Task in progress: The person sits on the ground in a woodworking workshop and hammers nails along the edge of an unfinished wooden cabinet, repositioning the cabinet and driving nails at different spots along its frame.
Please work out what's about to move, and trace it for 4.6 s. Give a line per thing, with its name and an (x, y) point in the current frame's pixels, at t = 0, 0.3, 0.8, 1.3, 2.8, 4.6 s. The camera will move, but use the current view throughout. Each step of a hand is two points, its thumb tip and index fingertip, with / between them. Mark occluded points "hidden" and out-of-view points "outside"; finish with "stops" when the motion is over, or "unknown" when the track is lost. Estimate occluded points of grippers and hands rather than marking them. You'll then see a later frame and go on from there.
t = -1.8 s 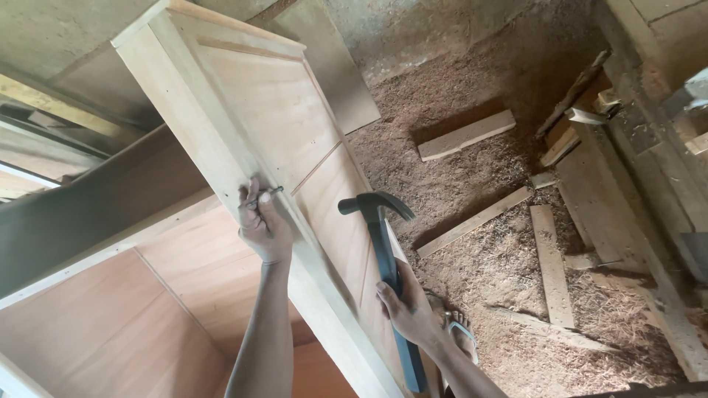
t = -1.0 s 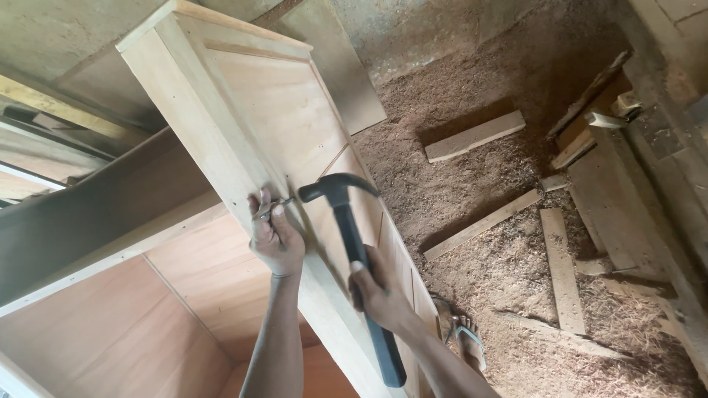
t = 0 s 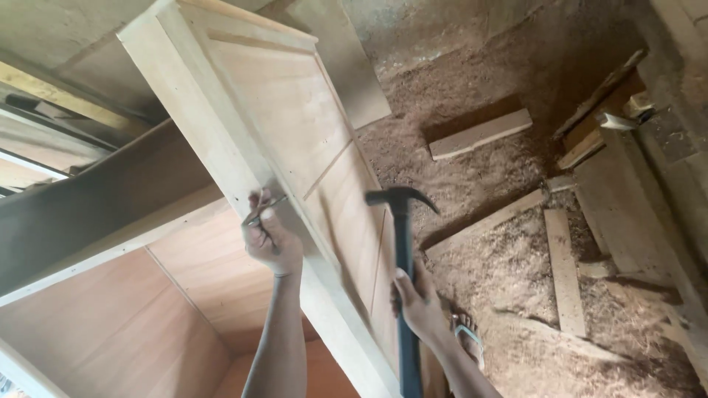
black claw hammer: (404, 263) (429, 276) (423, 272) (432, 251) (285, 95) outside
small metal nail punch: (265, 207) (256, 205) (217, 140) (192, 47) (173, 26) outside
left hand: (266, 211)/(266, 203) (252, 212)/(258, 209) (212, 138)/(217, 133) (182, 47)/(185, 38) (173, 21)/(176, 13) outside
right hand: (394, 271)/(391, 261) (421, 284)/(421, 281) (414, 283)/(416, 278) (421, 268)/(426, 265) (293, 96)/(289, 96) (413, 383)/(419, 394)

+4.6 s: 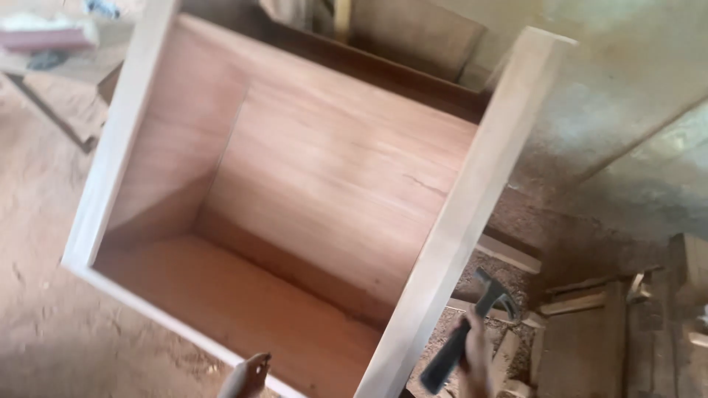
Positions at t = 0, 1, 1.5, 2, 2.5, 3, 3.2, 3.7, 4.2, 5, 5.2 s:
black claw hammer: (467, 329) outside outside outside outside (113, 380) (101, 297) (124, 239) (91, 240) outside outside
small metal nail punch: (265, 362) outside outside outside outside outside outside hidden hidden (56, 162) (53, 190)
left hand: (261, 387)/(260, 376) outside outside outside outside outside outside outside outside (46, 166)/(59, 170) (44, 190)/(56, 198)
right hand: (467, 310)/(461, 322) outside unknown

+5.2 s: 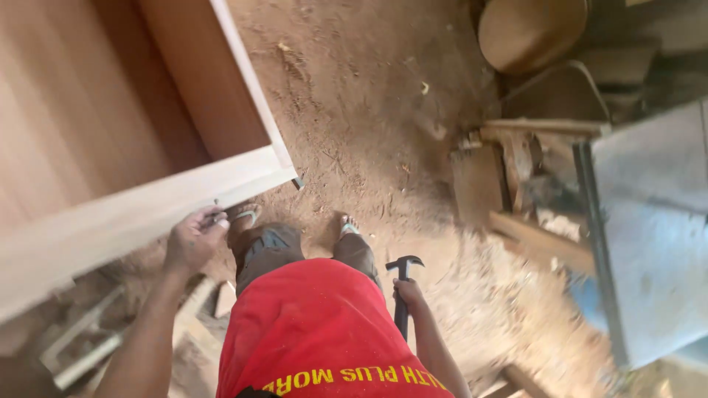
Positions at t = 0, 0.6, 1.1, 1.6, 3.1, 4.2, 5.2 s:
black claw hammer: (403, 292) (306, 279) (248, 242) (259, 221) (258, 225) (256, 258) (256, 226)
small metal nail punch: (214, 219) (262, 170) (287, 170) (288, 171) (287, 171) (283, 161) (284, 174)
left hand: (220, 223)/(221, 211) (263, 172)/(265, 172) (291, 169)/(289, 168) (292, 169)/(290, 169) (292, 170)/(289, 170) (284, 160)/(285, 164) (288, 172)/(289, 171)
right hand: (393, 277)/(394, 284) (304, 276)/(300, 275) (243, 237)/(242, 237) (253, 217)/(251, 216) (253, 222)/(249, 222) (253, 252)/(248, 255) (251, 220)/(248, 221)

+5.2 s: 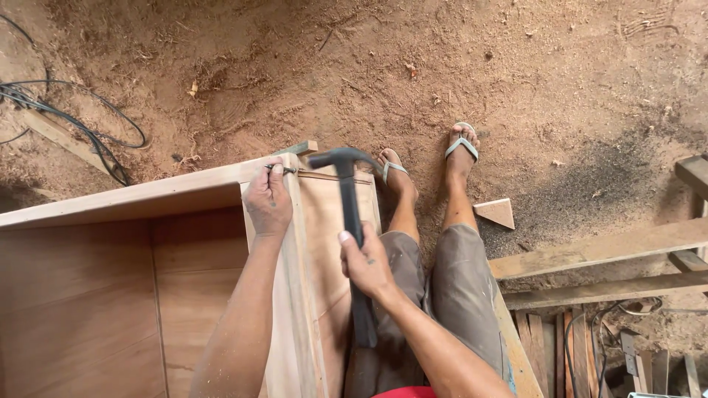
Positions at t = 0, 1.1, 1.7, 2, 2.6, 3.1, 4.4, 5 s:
black claw hammer: (353, 227) (381, 218) (357, 224) (441, 233) (393, 251) (353, 259) (379, 246) (416, 251)
small metal nail punch: (281, 169) (282, 166) (281, 168) (256, 201) (289, 200) (288, 202) (289, 199) (257, 205)
left hand: (276, 164)/(278, 160) (277, 161)/(281, 160) (274, 163)/(278, 161) (250, 201)/(255, 195) (287, 197)/(289, 190) (286, 197)/(289, 190) (285, 198)/(288, 190) (255, 204)/(257, 199)
right hand: (338, 236)/(343, 235) (362, 228)/(365, 229) (345, 234)/(353, 232) (429, 227)/(431, 234) (382, 261)/(389, 260) (343, 270)/(351, 266) (361, 260)/(367, 258) (400, 250)/(406, 252)

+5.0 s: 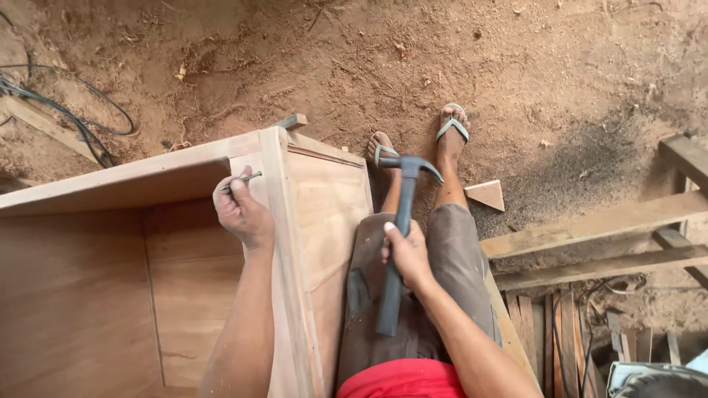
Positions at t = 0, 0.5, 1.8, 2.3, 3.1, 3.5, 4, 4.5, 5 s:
black claw hammer: (400, 227) (384, 225) (482, 222) (635, 274) (491, 364) outside (431, 368) (380, 371) (377, 376)
small metal nail punch: (243, 180) (276, 177) (219, 209) (279, 318) (292, 363) (297, 340) (298, 334) (298, 350) (298, 350)
left hand: (241, 179)/(243, 174) (271, 174)/(275, 168) (213, 215)/(214, 211) (271, 322)/(282, 319) (290, 367)/(297, 355) (297, 347)/(302, 333) (298, 339)/(300, 328) (296, 353)/(298, 344) (295, 352)/(298, 342)
right hand: (385, 226)/(390, 228) (368, 229)/(375, 229) (475, 214)/(470, 221) (636, 252)/(630, 263) (472, 360)/(481, 361) (512, 387)/(521, 391) (418, 379)/(425, 367) (369, 382)/(374, 377) (370, 384)/(372, 377)

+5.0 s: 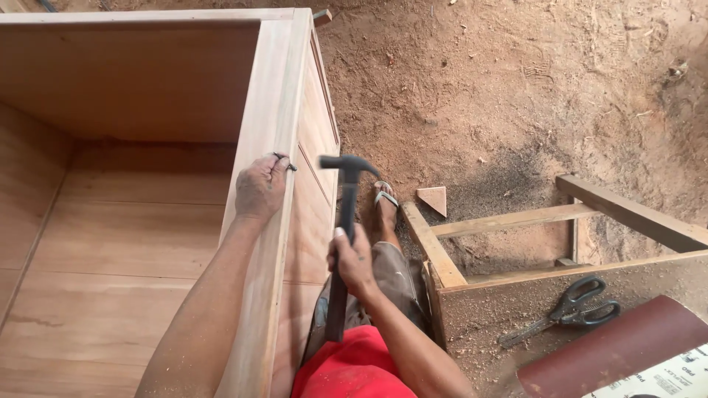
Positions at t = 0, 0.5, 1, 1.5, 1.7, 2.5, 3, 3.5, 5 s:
black claw hammer: (345, 227) (371, 229) (372, 268) (421, 285) (412, 312) (418, 328) (368, 311) (334, 323) (456, 323)
small metal nail punch: (285, 163) (284, 163) (262, 160) (246, 298) (245, 281) (269, 299) (267, 302) (263, 302) outside
left hand: (284, 158)/(285, 160) (284, 157)/(284, 158) (255, 156)/(264, 158) (242, 299)/(252, 295) (243, 283)/(252, 280) (264, 298)/(265, 290) (265, 301)/(264, 293) (260, 301)/(261, 296) outside
right hand: (338, 231)/(339, 232) (356, 230)/(357, 232) (359, 259)/(364, 261) (404, 280)/(409, 287) (396, 311)/(402, 308) (398, 335)/(405, 323) (359, 327)/(361, 319) (328, 338)/(328, 332) (439, 324)/(445, 321)

